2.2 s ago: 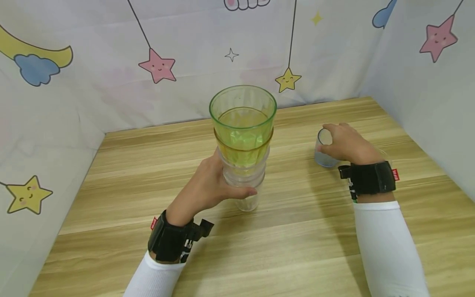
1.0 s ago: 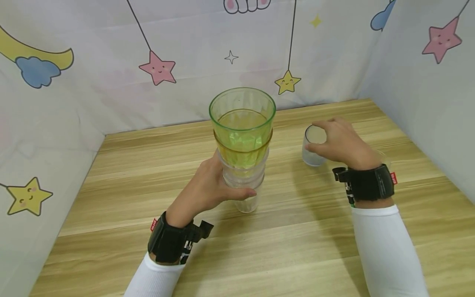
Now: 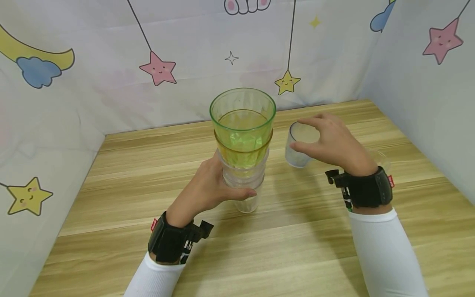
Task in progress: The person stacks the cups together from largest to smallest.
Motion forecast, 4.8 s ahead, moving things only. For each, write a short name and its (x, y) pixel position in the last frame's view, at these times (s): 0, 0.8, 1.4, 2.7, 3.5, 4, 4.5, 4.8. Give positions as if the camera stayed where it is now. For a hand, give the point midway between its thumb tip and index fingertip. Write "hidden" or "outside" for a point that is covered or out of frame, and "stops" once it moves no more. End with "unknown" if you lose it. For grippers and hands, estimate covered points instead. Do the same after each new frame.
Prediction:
blue translucent plastic cup: (301, 144) (299, 136) (301, 123) (313, 89) (309, 54) (286, 72) (266, 87) (254, 96)
right hand: (290, 134) (288, 124) (298, 109) (319, 67) (315, 27) unknown

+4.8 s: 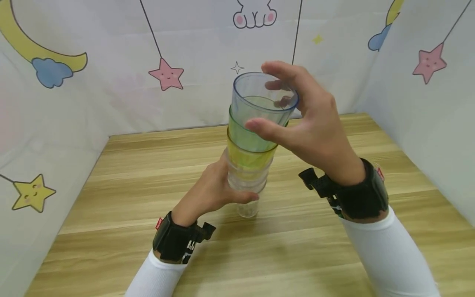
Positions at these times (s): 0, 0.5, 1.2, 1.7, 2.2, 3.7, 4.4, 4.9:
right hand: (254, 100) (263, 126) (262, 167) (272, 164) (284, 160) (300, 154) (310, 152) (318, 149)

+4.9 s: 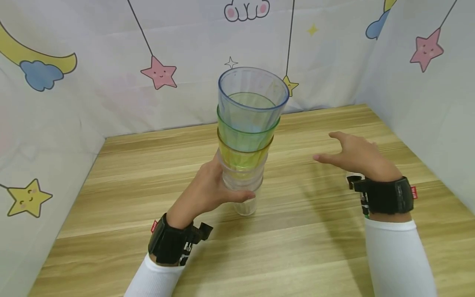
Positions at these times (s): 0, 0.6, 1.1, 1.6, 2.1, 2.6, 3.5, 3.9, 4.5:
small clear plastic cup: (370, 169) (370, 169) (370, 169) (370, 169) (358, 173) (346, 164) (339, 151) (335, 156) (340, 154)
right hand: (315, 144) (325, 143) (329, 146) (337, 152) (342, 156) (334, 147) (324, 131) (321, 126) (321, 119)

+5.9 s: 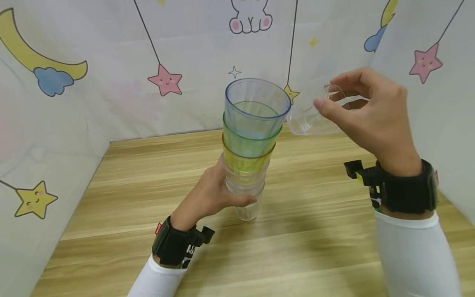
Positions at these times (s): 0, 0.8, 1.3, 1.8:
small clear plastic cup: (317, 113) hidden hidden (270, 80)

